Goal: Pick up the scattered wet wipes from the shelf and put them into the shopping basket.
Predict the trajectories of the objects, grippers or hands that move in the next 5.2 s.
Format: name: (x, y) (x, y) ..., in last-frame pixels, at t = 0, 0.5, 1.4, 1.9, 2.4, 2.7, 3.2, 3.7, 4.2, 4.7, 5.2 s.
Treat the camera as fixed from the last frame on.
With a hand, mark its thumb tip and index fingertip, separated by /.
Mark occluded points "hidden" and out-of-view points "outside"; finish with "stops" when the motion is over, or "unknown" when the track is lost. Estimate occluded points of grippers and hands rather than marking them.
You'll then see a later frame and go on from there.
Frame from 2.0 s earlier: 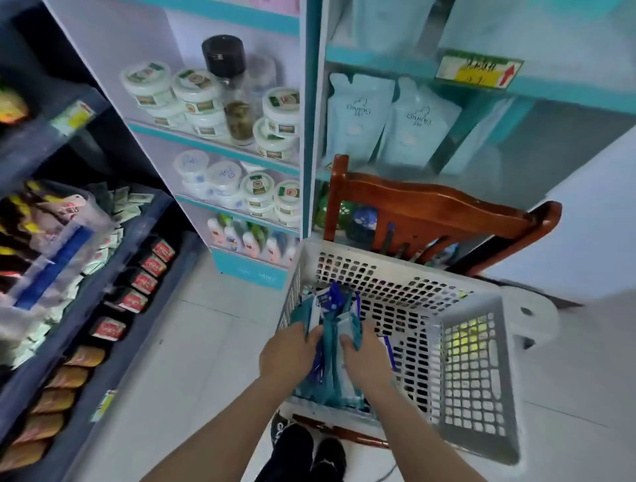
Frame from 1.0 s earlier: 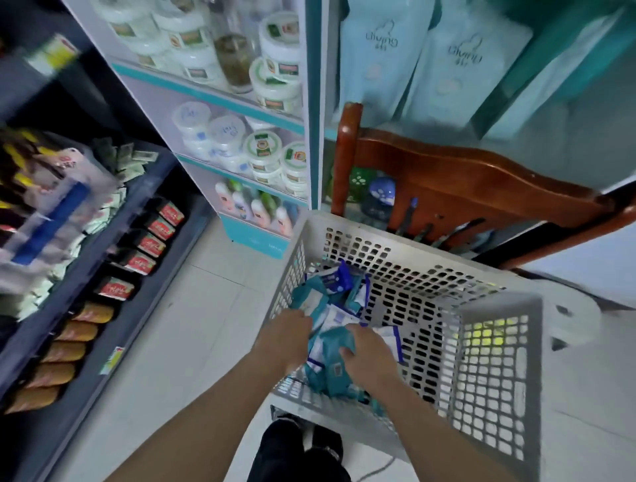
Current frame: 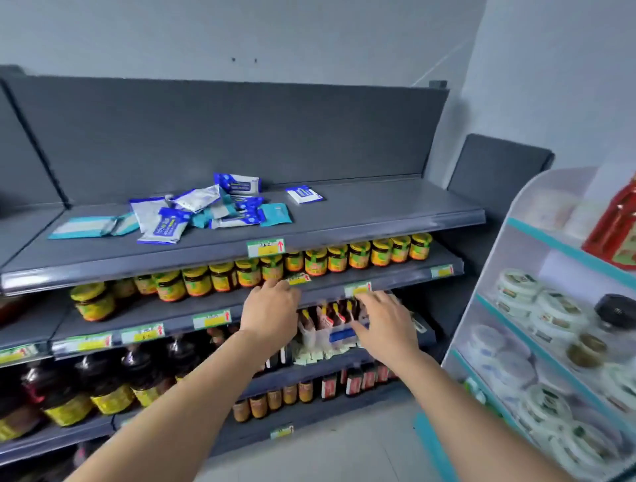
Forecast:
blue and white wipe pack: (237, 220) (237, 220) (250, 189) (255, 188) (292, 185) (361, 229) (580, 461) outside hidden hidden hidden
teal wipe pack: (274, 214) (274, 214) (279, 202) (274, 196) (309, 189) (383, 240) outside outside outside hidden hidden
blue and white wipe pack: (304, 195) (304, 195) (295, 190) (282, 189) (326, 182) (405, 234) outside outside outside hidden hidden
left hand: (290, 306)/(294, 295) (226, 230)/(223, 222) (251, 190)/(243, 193) (253, 186)/(247, 190) (284, 186)/(279, 199) (354, 226)/(345, 239) (572, 455)/(555, 467) outside outside outside (474, 471)/(464, 457)
right hand: (350, 317)/(355, 292) (271, 231)/(279, 213) (279, 200)/(302, 195) (283, 200)/(290, 192) (313, 196)/(313, 191) (386, 250)/(388, 243) outside outside outside outside outside

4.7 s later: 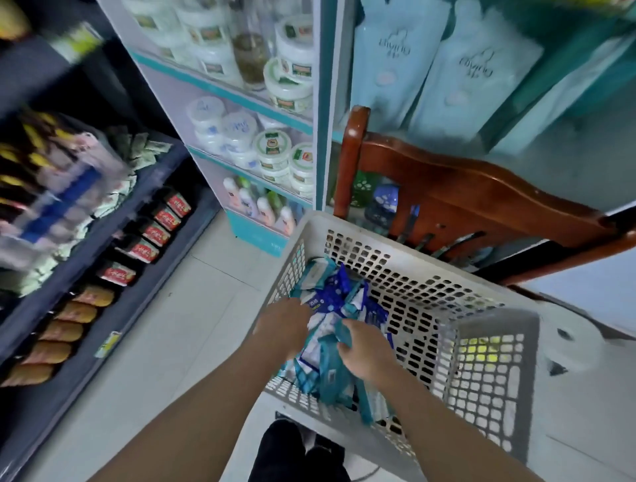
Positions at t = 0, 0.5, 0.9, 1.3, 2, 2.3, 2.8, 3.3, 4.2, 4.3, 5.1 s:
white and blue wipe pack: hidden hidden hidden hidden outside outside outside hidden outside outside (316, 288)
teal wipe pack: outside outside outside outside outside outside hidden hidden outside outside (342, 302)
left hand: (298, 323)/(303, 311) (93, 306)/(90, 294) outside unknown
right hand: (337, 337)/(343, 312) (190, 288)/(192, 253) outside outside outside outside outside unknown

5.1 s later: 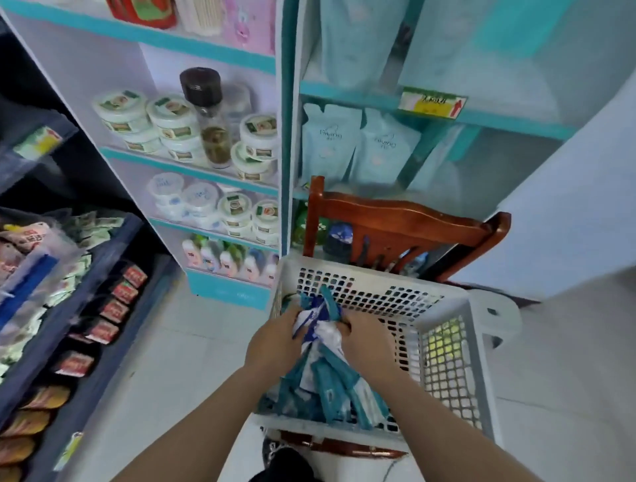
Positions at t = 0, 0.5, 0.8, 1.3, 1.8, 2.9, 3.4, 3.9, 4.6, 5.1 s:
white and blue wipe pack: (310, 316) (288, 345) (288, 345) hidden hidden hidden hidden hidden hidden hidden
teal wipe pack: (332, 323) (338, 353) (338, 353) hidden hidden hidden hidden hidden hidden hidden
left hand: (305, 322)/(304, 304) (298, 394)/(302, 358) (298, 382)/(299, 356) (267, 378)/(262, 360) outside unknown
right hand: (339, 317)/(341, 328) (327, 381)/(320, 362) (324, 378)/(321, 359) (307, 354)/(303, 336) (24, 443)/(8, 405) unknown

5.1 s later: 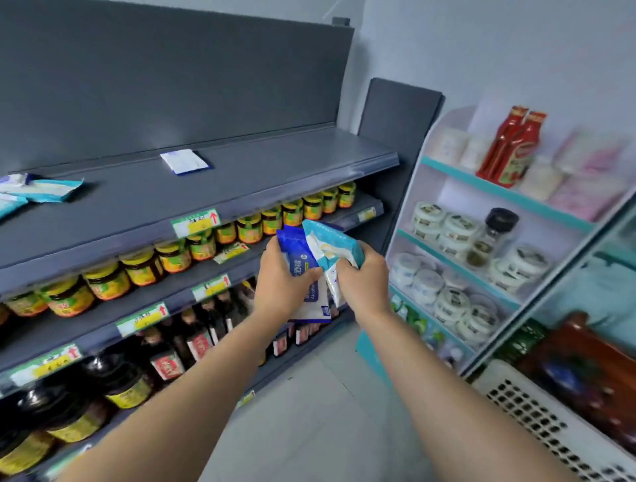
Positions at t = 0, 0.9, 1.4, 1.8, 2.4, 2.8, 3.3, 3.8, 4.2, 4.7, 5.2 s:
blue alcohol wipe packs: (303, 271) (529, 449) (500, 434) (500, 434) hidden hidden hidden hidden hidden hidden hidden
teal wipe pack: (333, 248) (565, 461) (503, 481) (501, 466) hidden hidden hidden hidden hidden hidden hidden
white and blue wipe pack: (335, 281) outside (545, 463) (545, 463) hidden hidden hidden hidden hidden hidden hidden
white and blue wipe pack: (185, 161) (185, 161) (185, 161) (185, 161) (185, 161) (185, 161) (185, 161) (183, 160) (124, 168) (118, 168) (104, 199)
teal and white wipe packs: outside outside outside outside outside outside outside outside outside outside (49, 181)
teal and white wipe pack: (48, 189) (48, 189) (48, 189) (48, 189) (48, 189) (48, 189) (48, 189) (48, 189) (48, 189) (55, 185) (94, 170)
blue alcohol wipe pack: outside outside outside outside outside outside outside outside outside outside (63, 171)
left hand: (324, 269)/(291, 242) (538, 465)/(520, 428) outside/(481, 460) (496, 463)/(487, 442) (346, 351)/(345, 336) (170, 300)/(169, 284) (47, 210)/(35, 200) (16, 218)/outside outside (9, 206)/(2, 183) (48, 194)/(59, 164)
right hand: (344, 264)/(338, 247) outside/(567, 468) outside/(508, 471) (498, 474)/(504, 446) (385, 353)/(387, 334) (240, 282)/(239, 259) (160, 190)/(158, 173) (138, 184)/(159, 167) (63, 180)/(83, 177) (53, 199)/(63, 175) (109, 188)/(102, 165)

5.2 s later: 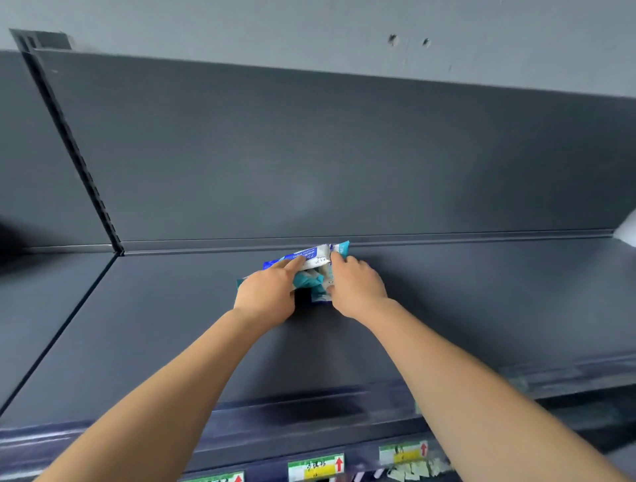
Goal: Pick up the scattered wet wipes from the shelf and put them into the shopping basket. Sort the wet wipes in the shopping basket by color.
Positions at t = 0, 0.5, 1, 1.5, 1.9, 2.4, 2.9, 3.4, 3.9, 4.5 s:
white and blue wipe pack: (323, 291) (372, 341) (571, 386) outside outside hidden hidden outside hidden hidden
teal and white wipe packs: (293, 279) (395, 343) outside hidden hidden hidden hidden hidden hidden hidden
teal and white wipe pack: (331, 266) (389, 324) outside hidden hidden hidden hidden hidden hidden hidden
blue alcohol wipe pack: (301, 258) (386, 289) (606, 349) hidden hidden hidden outside outside outside hidden
left hand: (283, 286)/(301, 250) (351, 326)/(365, 283) (559, 430)/(594, 377) outside unknown
right hand: (336, 287)/(336, 256) (384, 336)/(384, 295) (609, 434)/outside unknown

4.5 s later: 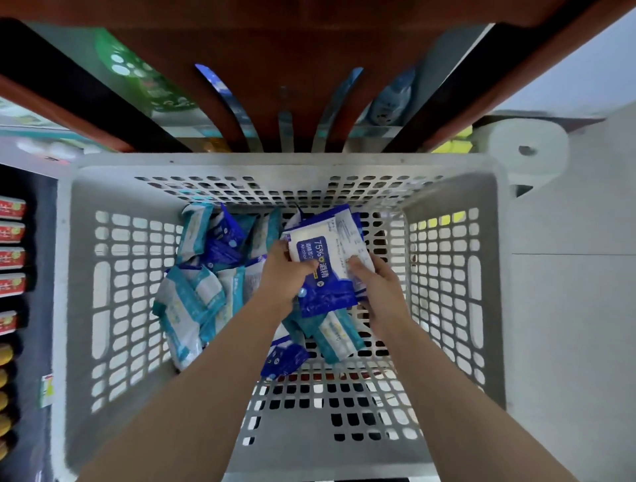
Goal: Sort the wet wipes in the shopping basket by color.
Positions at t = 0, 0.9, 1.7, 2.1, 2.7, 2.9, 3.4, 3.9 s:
white and blue wipe pack: (348, 244) (332, 256) (373, 256) (376, 254) (342, 267) (334, 294) (347, 257) (334, 266)
blue alcohol wipe pack: (318, 266) (305, 279) (300, 267) (305, 274) (292, 272) (289, 271) (289, 251) (318, 264)
left hand: (316, 265)/(305, 250) (317, 267)/(315, 254) (307, 252)/(309, 247) (302, 260)/(302, 251) (257, 230)/(300, 229) (256, 232)/(298, 237) (300, 253)/(300, 238) (328, 250)/(335, 257)
right hand: (349, 259)/(350, 255) (335, 270)/(335, 266) (359, 264)/(363, 252) (371, 250)/(378, 243) (342, 283)/(343, 261) (339, 297)/(333, 289) (351, 263)/(351, 246) (341, 261)/(352, 254)

